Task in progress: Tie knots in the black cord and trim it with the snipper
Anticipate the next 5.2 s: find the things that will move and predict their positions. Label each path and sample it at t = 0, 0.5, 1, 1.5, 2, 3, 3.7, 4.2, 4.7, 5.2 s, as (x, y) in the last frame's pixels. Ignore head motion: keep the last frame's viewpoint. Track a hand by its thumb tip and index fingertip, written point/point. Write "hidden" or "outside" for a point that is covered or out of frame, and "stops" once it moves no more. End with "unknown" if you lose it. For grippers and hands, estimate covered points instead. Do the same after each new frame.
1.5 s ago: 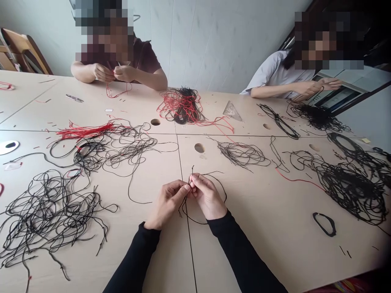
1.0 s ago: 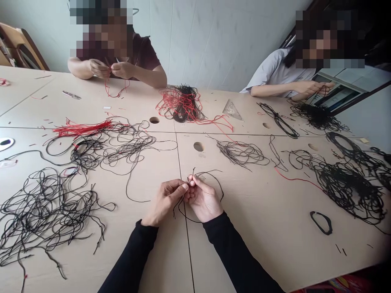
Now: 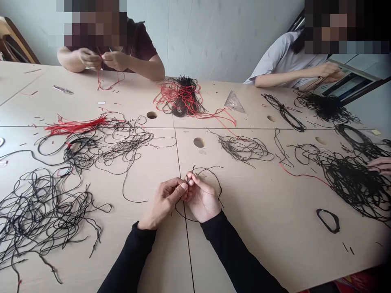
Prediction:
knotted black cord: (200, 193) (202, 191) (202, 187) (203, 188) (203, 188) outside hidden hidden hidden hidden
left hand: (188, 184)/(188, 196) (188, 182)/(189, 195) (185, 179)/(187, 189) (183, 179)/(185, 187) (181, 178)/(181, 188) (179, 178)/(182, 187) (178, 176)/(182, 186) (177, 175)/(182, 185) (170, 184)/(176, 188) (46, 237)/(54, 221)
right hand: (192, 174)/(191, 177) (196, 170)/(194, 173) (190, 176)/(188, 182) (188, 178)/(188, 184) (185, 182)/(187, 187) outside (207, 155)/(205, 156) (190, 174)/(196, 176) (211, 196)/(211, 187) (211, 196)/(208, 187)

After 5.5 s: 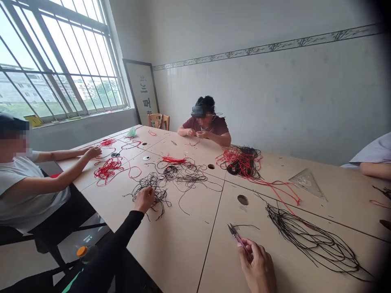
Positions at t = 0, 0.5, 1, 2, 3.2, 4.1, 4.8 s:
knotted black cord: (151, 194) (141, 171) (149, 156) (203, 257) (208, 237) (210, 247) (213, 259)
left hand: (154, 189)/(155, 193) (135, 156)/(134, 149) (139, 139)/(141, 137) (169, 256)/(174, 260) (156, 206)/(152, 210) (214, 230)/(214, 235) (221, 246)/(221, 260)
right hand: (239, 244)/(241, 242) (239, 244)/(241, 242) (239, 243)/(241, 242) (239, 260)/(236, 261) (291, 257)/(290, 252) (229, 251)/(221, 252) (227, 255)/(223, 259)

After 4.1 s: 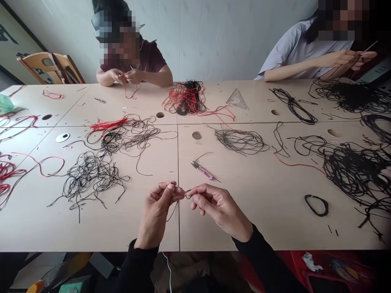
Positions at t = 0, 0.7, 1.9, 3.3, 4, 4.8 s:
knotted black cord: (177, 202) (183, 207) (183, 202) (177, 190) (141, 219) (97, 222)
left hand: (175, 185)/(177, 187) (186, 192)/(189, 201) (178, 189)/(182, 195) (172, 191)/(178, 194) (131, 226)/(136, 226) (81, 222)/(86, 224)
right hand: (194, 195)/(188, 197) (193, 196)/(191, 200) (199, 187)/(197, 193) (173, 200)/(175, 210) (151, 178)/(150, 176) (153, 184)/(152, 186)

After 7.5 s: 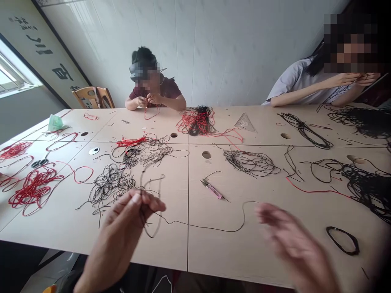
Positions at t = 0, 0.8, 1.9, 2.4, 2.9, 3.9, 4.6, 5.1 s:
knotted black cord: (152, 205) (158, 200) (187, 217) (213, 221) (250, 215) (248, 216) (196, 173) (191, 156)
long thin black cord: (208, 227) (206, 186) (177, 174) (177, 174) (177, 174) (177, 174) (179, 161) (167, 172)
left hand: (143, 194)/(147, 202) (166, 203)/(167, 213) (194, 215)/(197, 228) (194, 219)/(198, 216) (120, 195)/(120, 189) (117, 152)/(118, 147) (185, 161)/(186, 169) (184, 157)/(185, 166)
right hand: (262, 232)/(258, 210) (208, 149)/(207, 150) (204, 215)/(198, 218) (229, 217)/(225, 220) (259, 210)/(256, 214) (263, 207)/(260, 211) (205, 164)/(202, 164) (193, 145)/(192, 144)

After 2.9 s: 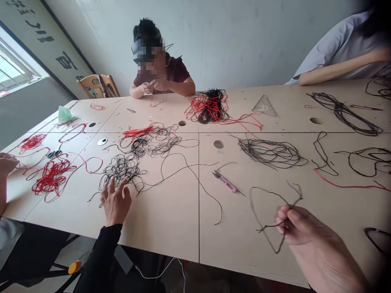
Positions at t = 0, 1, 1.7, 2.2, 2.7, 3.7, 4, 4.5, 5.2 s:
knotted black cord: (275, 216) (272, 216) (208, 165) (203, 147) (205, 146) (206, 146) (207, 146) (207, 148) (202, 150)
long thin black cord: (186, 166) (186, 166) (189, 153) (176, 165) (184, 167) (184, 169) (183, 168) (182, 169) (183, 166)
left hand: (128, 187)/(129, 180) (119, 144)/(120, 138) (195, 152)/(196, 161) (195, 148)/(195, 158) (200, 160)/(193, 170) (203, 157)/(196, 169) (204, 153)/(198, 164) (204, 150)/(200, 161) (202, 142)/(202, 152)
right hand: (289, 211)/(282, 215) (294, 209)/(288, 211) (219, 156)/(216, 155) (205, 134)/(203, 133) (207, 137)/(203, 141) (206, 139)/(202, 141) (209, 138)/(205, 139) (209, 137)/(204, 140) (203, 141)/(205, 138)

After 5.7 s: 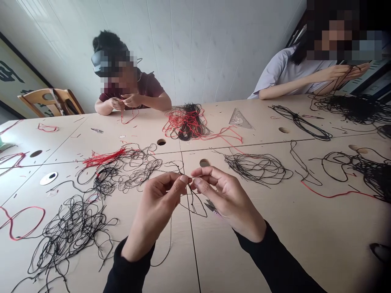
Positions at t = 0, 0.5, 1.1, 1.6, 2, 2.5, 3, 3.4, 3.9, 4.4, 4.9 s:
knotted black cord: (191, 191) (180, 186) (188, 193) (187, 192) (186, 196) (186, 196) (193, 184) (192, 187) (184, 204) (180, 209) (178, 209)
long thin black cord: (170, 232) (171, 223) (176, 223) (175, 224) (172, 226) (175, 223) (187, 215) (188, 215) (146, 226) (141, 230) (138, 232)
pink thread snipper: (215, 209) (215, 209) (215, 209) (215, 209) (215, 209) (215, 209) (215, 209) hidden hidden hidden (224, 213)
left hand: (188, 176)/(187, 192) (177, 172)/(180, 185) (187, 178)/(186, 193) (187, 178)/(184, 196) (188, 180)/(185, 196) (182, 175)/(182, 176) (197, 175)/(204, 184) (197, 177)/(198, 184) (177, 193)/(178, 193) (174, 197)/(172, 203) (174, 197)/(174, 204)
right hand: (194, 178)/(190, 177) (201, 173)/(198, 178) (189, 187)/(179, 188) (189, 185)/(188, 197) (185, 190)/(188, 199) (186, 186)/(189, 196) (195, 176)/(194, 185) (193, 181)/(193, 187) (192, 199)/(194, 208) (199, 212)/(204, 222) (227, 215)/(225, 210)

